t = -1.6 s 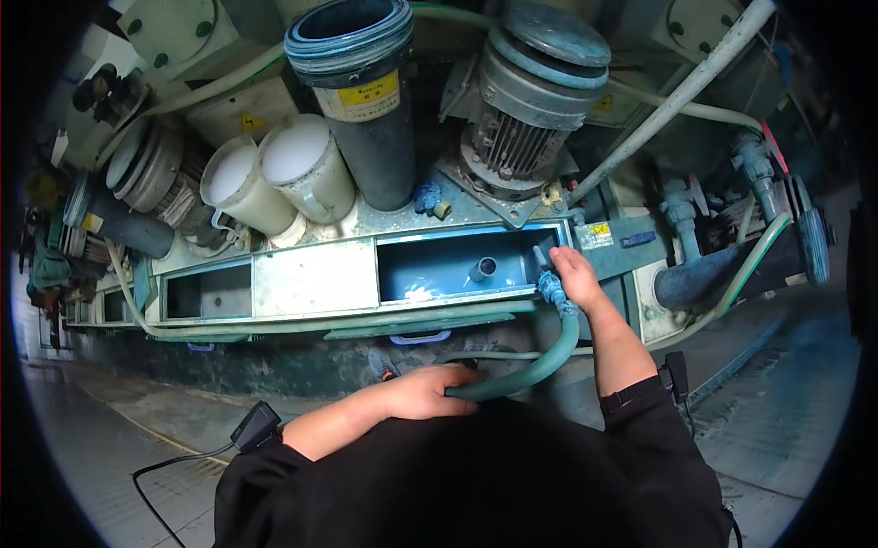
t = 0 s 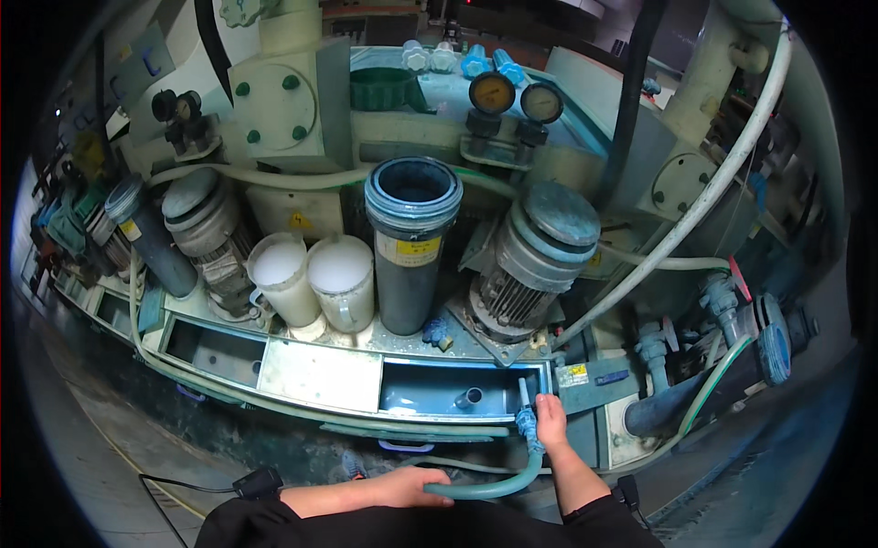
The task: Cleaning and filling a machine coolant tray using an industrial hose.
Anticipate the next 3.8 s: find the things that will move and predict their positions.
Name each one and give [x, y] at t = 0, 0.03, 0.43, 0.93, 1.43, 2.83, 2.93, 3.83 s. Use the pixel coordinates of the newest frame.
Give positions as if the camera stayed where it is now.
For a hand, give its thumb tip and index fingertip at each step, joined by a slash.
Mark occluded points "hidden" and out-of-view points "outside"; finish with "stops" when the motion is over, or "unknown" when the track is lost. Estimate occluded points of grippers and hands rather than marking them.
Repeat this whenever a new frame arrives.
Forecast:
teal hose with blue valve nozzle: [505, 486] [506, 488] [503, 481] [514, 482] [494, 480] [480, 491] [482, 491] [461, 464]
left hand: [450, 504]/[448, 495] [450, 504]/[448, 495] [448, 499]/[444, 491] [448, 503]/[449, 494] [434, 501]/[434, 484] [428, 500]/[430, 487] [428, 501]/[432, 489] [407, 474]/[412, 464]
right hand: [540, 398]/[538, 403] [540, 399]/[538, 404] [537, 395]/[535, 404] [537, 401]/[535, 408] [528, 399]/[527, 405] [527, 402]/[526, 408] [528, 403]/[527, 407] [517, 395]/[518, 401]

